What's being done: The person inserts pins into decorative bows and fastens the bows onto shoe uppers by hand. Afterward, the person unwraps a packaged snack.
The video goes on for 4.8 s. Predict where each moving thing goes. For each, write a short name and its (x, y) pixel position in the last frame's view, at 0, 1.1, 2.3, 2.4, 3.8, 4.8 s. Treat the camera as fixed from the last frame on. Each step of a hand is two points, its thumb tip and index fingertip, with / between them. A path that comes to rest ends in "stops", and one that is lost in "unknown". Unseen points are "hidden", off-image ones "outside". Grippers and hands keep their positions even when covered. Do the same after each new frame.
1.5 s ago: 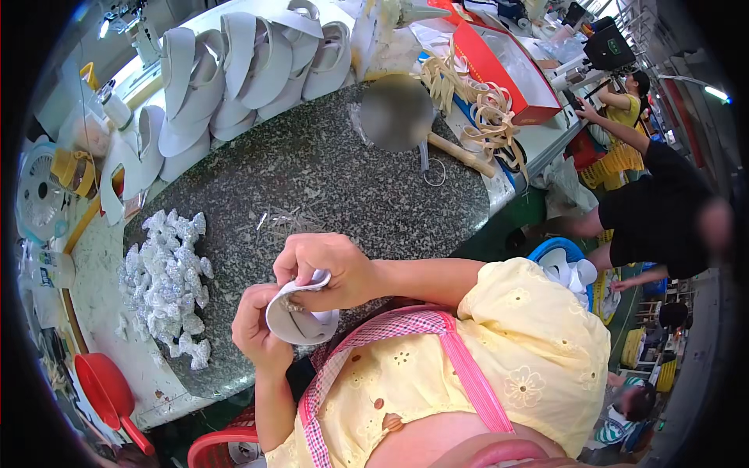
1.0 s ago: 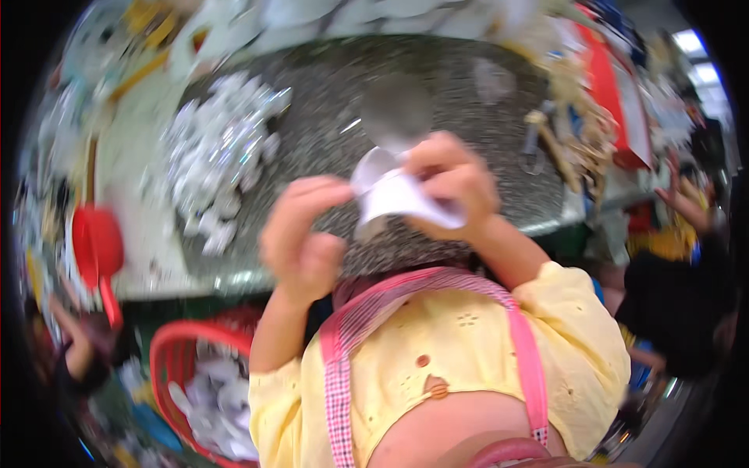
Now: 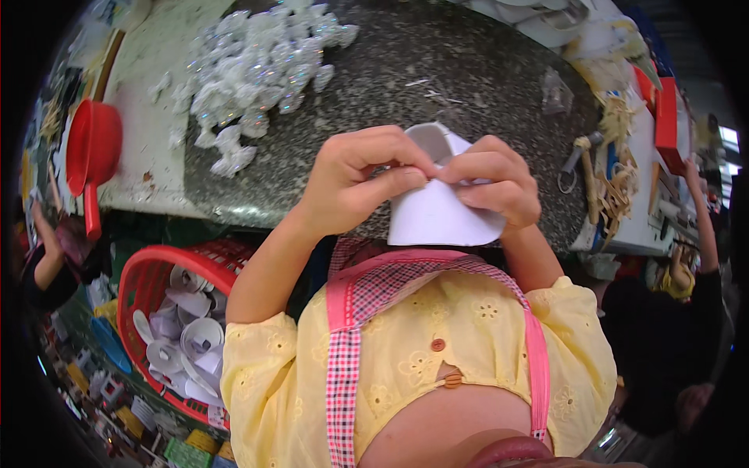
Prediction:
white shoe upper: (439, 193) (435, 187) (412, 154) (412, 152) hidden hidden
left hand: (424, 183)/(432, 177) (405, 199)/(418, 180) (393, 181)/(396, 161) (395, 182)/(399, 162) (317, 105)/(324, 99) (450, 114)/(413, 54)
right hand: (445, 208)/(467, 192) (433, 201)/(455, 184) (430, 148)/(438, 105) (429, 146)/(434, 105) (447, 89)/(444, 72) (505, 104)/(497, 101)

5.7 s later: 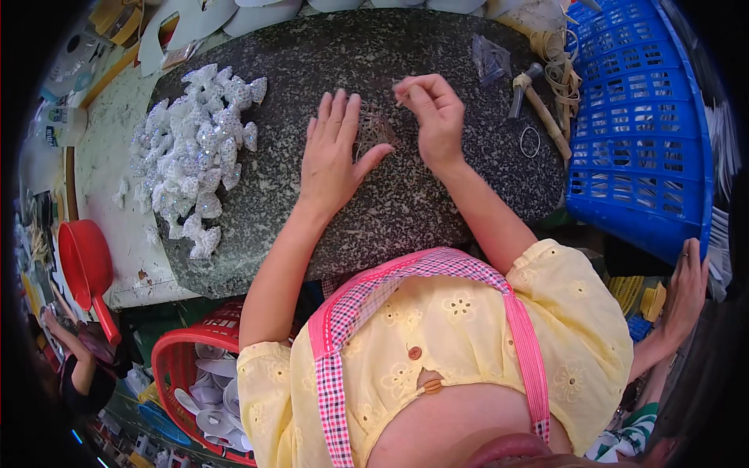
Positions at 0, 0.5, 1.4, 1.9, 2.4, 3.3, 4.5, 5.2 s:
glittery silver bow: hidden hidden hidden hidden (285, 181) (291, 176) (316, 203) (327, 213)
thin metal pin: (400, 96) (358, 158) (340, 227) (321, 180) (303, 187) (308, 191) (327, 198) (329, 205)
left hand: (385, 146)/(357, 94) (355, 170)/(353, 163) (335, 234)/(335, 228) (232, 158)/(222, 143) (272, 197)/(269, 171) (284, 188)/(288, 173) (312, 192)/(317, 196) (304, 211)/(324, 197)
right hand: (409, 88)/(401, 88) (364, 142)/(358, 143) (341, 219)/(342, 216) (330, 177)/(328, 175) (308, 183)/(308, 178) (314, 190)/(317, 186) (351, 203)/(343, 193) (344, 211)/(334, 198)

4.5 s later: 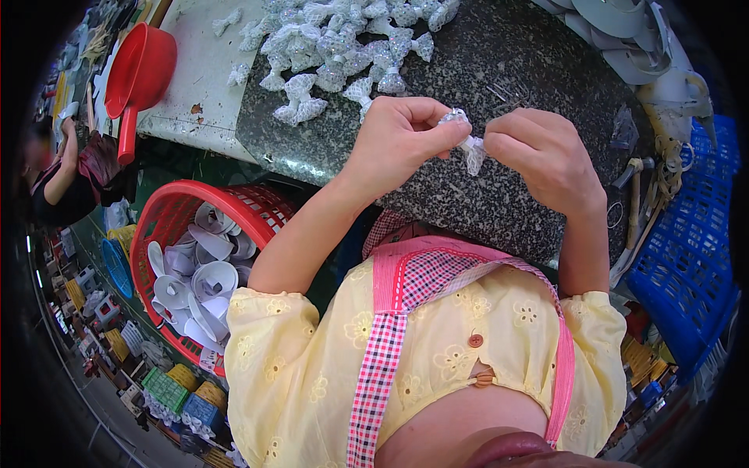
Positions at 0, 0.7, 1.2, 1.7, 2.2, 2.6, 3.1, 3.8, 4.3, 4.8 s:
glittery silver bow: (465, 138) (478, 152) (473, 163) (518, 210) (547, 203) (576, 231) (581, 239) (580, 220) (568, 203) (557, 196)
thin metal pin: (481, 140) (488, 147) (480, 162) hidden hidden hidden hidden hidden hidden hidden
left hand: (468, 126)/(463, 133) (456, 136)/(478, 138) (463, 156)/(471, 140) (487, 206)/(501, 193) (514, 195)/(525, 187) (558, 206)/(552, 199) (580, 213)/(573, 204) (580, 213)/(585, 183) (563, 193)/(567, 171) (552, 187)/(558, 166)
right hand: (499, 159)/(500, 146) (494, 161)/(502, 144) (486, 169)/(500, 162) (523, 214)/(531, 200) (562, 205)/(568, 200) (599, 245)/(601, 239) (597, 243)/(600, 244) (581, 231)/(589, 203) (569, 212)/(578, 193) (562, 195)/(570, 189)

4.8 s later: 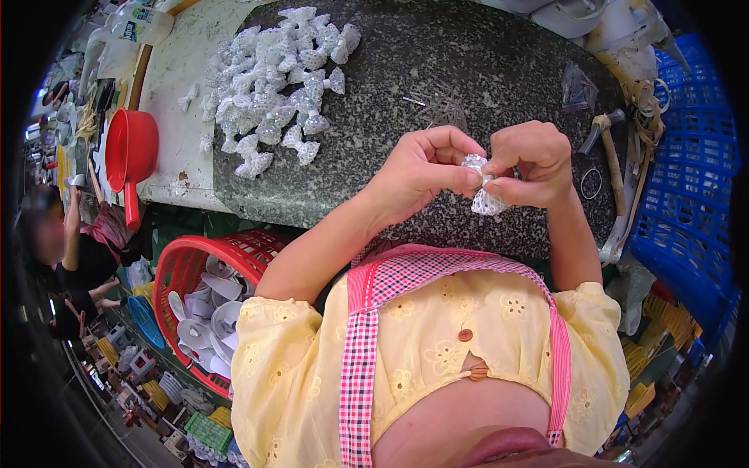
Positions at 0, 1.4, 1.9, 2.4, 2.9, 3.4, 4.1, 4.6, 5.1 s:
white shoe upper: hidden hidden (219, 272) (169, 273) (202, 292) (324, 172) (411, 175) (424, 167) (417, 171)
white shoe upper: hidden hidden hidden (173, 301) (193, 323) (199, 336) hidden hidden hidden
glittery silver bow: (483, 185) (365, 193) (339, 214) (287, 245) (274, 230) (352, 142) (449, 179) (425, 144) (401, 187)
left hand: (474, 178)/(481, 154) (282, 221)/(271, 213) (234, 276)/(233, 273) (200, 288)/(198, 288) (217, 335)/(218, 337) (216, 348)/(212, 332) (392, 186)/(398, 154) (406, 194)/(411, 152) (381, 137)/(404, 139)
right hand: (486, 183)/(495, 175) (378, 188)/(361, 181) (348, 215)/(335, 207) (297, 250)/(286, 239) (284, 234)/(278, 225) (352, 150)/(353, 142) (455, 184)/(462, 174) (426, 150)/(436, 139) (413, 186)/(420, 184)

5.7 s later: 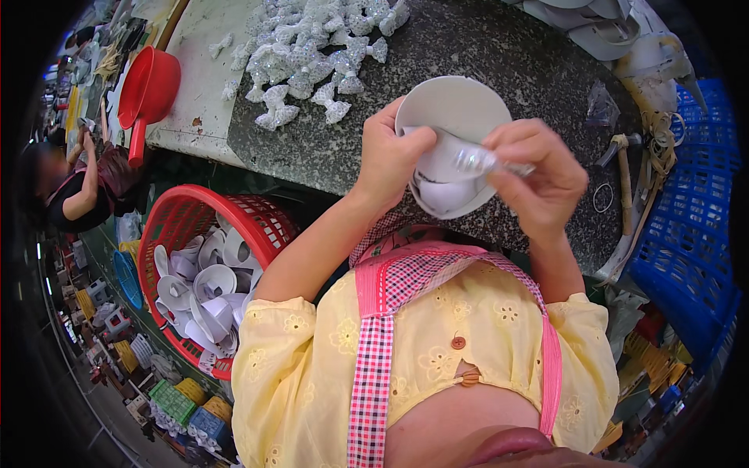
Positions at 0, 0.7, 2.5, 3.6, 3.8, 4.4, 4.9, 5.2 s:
white shoe upper: (453, 143) (453, 138) (458, 154) (481, 186) (480, 183) (471, 179) (470, 177) (465, 177)
glittery silver bow: (482, 161) (455, 151) (463, 154) hidden hidden hidden hidden hidden
left hand: (434, 131)/(444, 106) (439, 145)/(441, 125) (463, 171)/(456, 142) (462, 200)/(476, 170) (463, 202)/(477, 172) (450, 188)/(463, 167) (445, 184)/(452, 161) (451, 194)/(457, 172)
right hand: (472, 182)/(484, 169) (459, 155)/(464, 141) (464, 156)/(471, 146) (483, 195)/(516, 184) (480, 190)/(517, 182) (470, 185)/(507, 177) (470, 191)/(506, 181) (476, 190)/(509, 181)

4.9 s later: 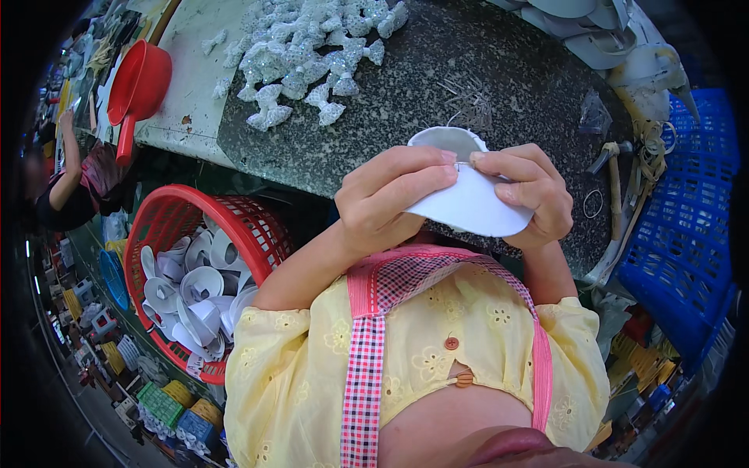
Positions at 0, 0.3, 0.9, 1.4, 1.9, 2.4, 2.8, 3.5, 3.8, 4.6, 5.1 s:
white shoe upper: (468, 185) (463, 184) (481, 179) (484, 166) (481, 156) (479, 141) (507, 88) outside hidden hidden hidden
thin metal pin: (463, 165) (463, 164) (478, 156) (490, 148) (475, 131) hidden hidden hidden hidden hidden hidden
left hand: (442, 191)/(451, 169) (448, 201)/(456, 180) (462, 191)/(477, 171) (460, 174)/(476, 153) (462, 168)/(468, 144) (465, 151)/(469, 125) (502, 80)/(505, 58) (443, 81)/(450, 69) (437, 97)/(445, 86) (459, 115)/(467, 98) (480, 102)/(479, 93)
right hand: (468, 199)/(504, 189) (473, 198)/(507, 189) (502, 204)/(536, 192) (481, 177)/(513, 161) (481, 158)/(516, 145) (483, 139)/(515, 134) (498, 86)/(540, 89) outside outside (488, 91)/(489, 89) (489, 98)/(491, 102)

